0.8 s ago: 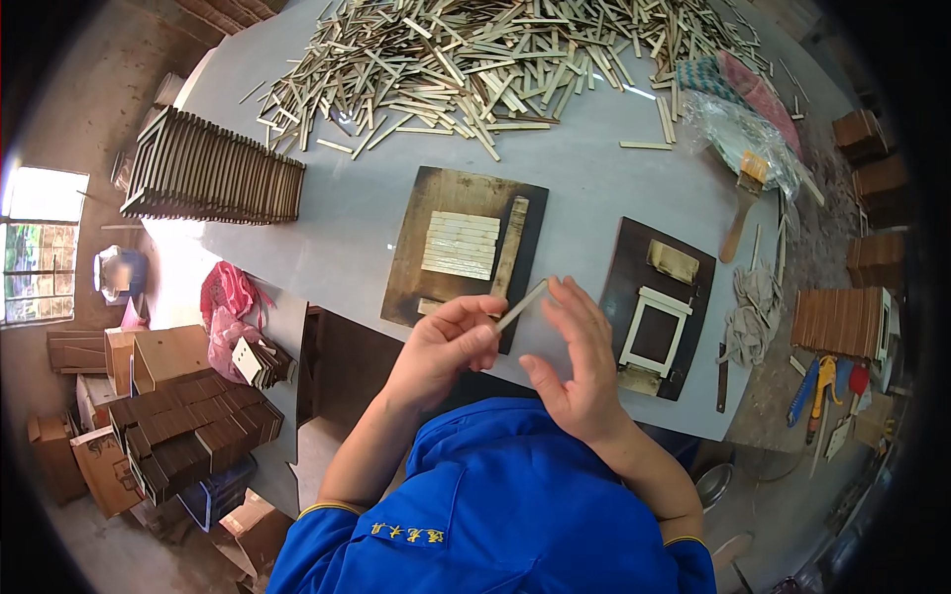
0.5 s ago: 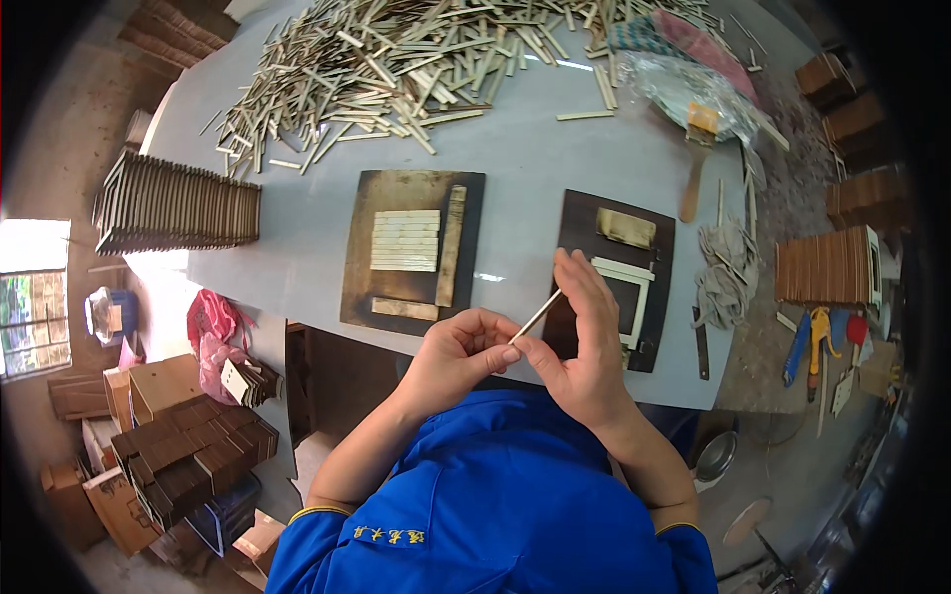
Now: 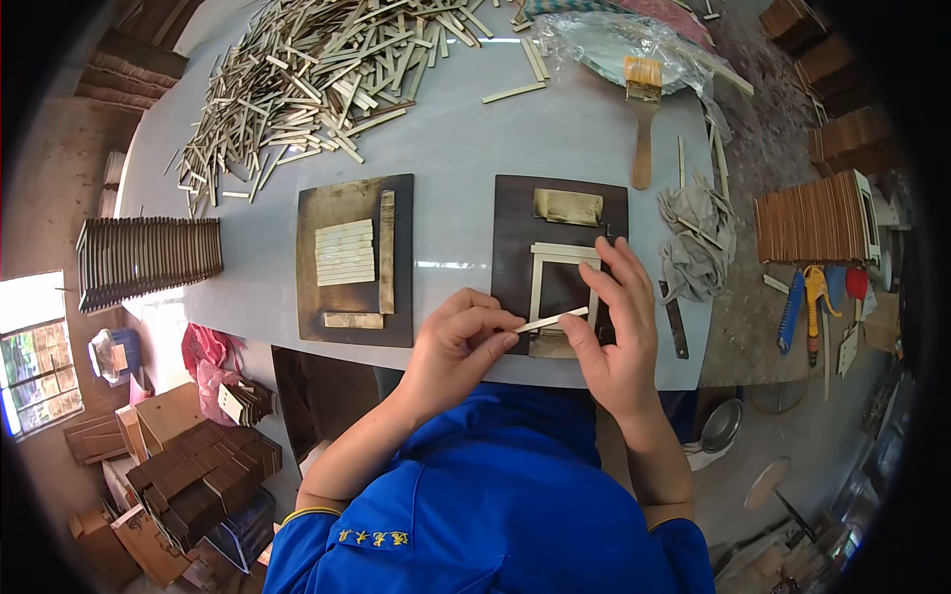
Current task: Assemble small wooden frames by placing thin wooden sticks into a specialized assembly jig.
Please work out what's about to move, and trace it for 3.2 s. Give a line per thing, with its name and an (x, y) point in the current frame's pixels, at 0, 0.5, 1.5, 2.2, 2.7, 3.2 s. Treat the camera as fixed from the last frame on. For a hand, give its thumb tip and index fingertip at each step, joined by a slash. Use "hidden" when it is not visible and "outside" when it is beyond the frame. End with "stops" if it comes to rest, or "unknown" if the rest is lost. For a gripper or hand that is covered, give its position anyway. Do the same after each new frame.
left hand: (512, 337)/(519, 326) (510, 331)/(522, 321) (509, 367)/(522, 331) (531, 359)/(538, 317) (527, 297)/(536, 244) (550, 261)/(555, 223)
right hand: (560, 321)/(578, 269) (564, 356)/(567, 329) (559, 352)/(568, 323) (564, 350)/(582, 318) (590, 311)/(596, 275) (586, 276)/(581, 246)

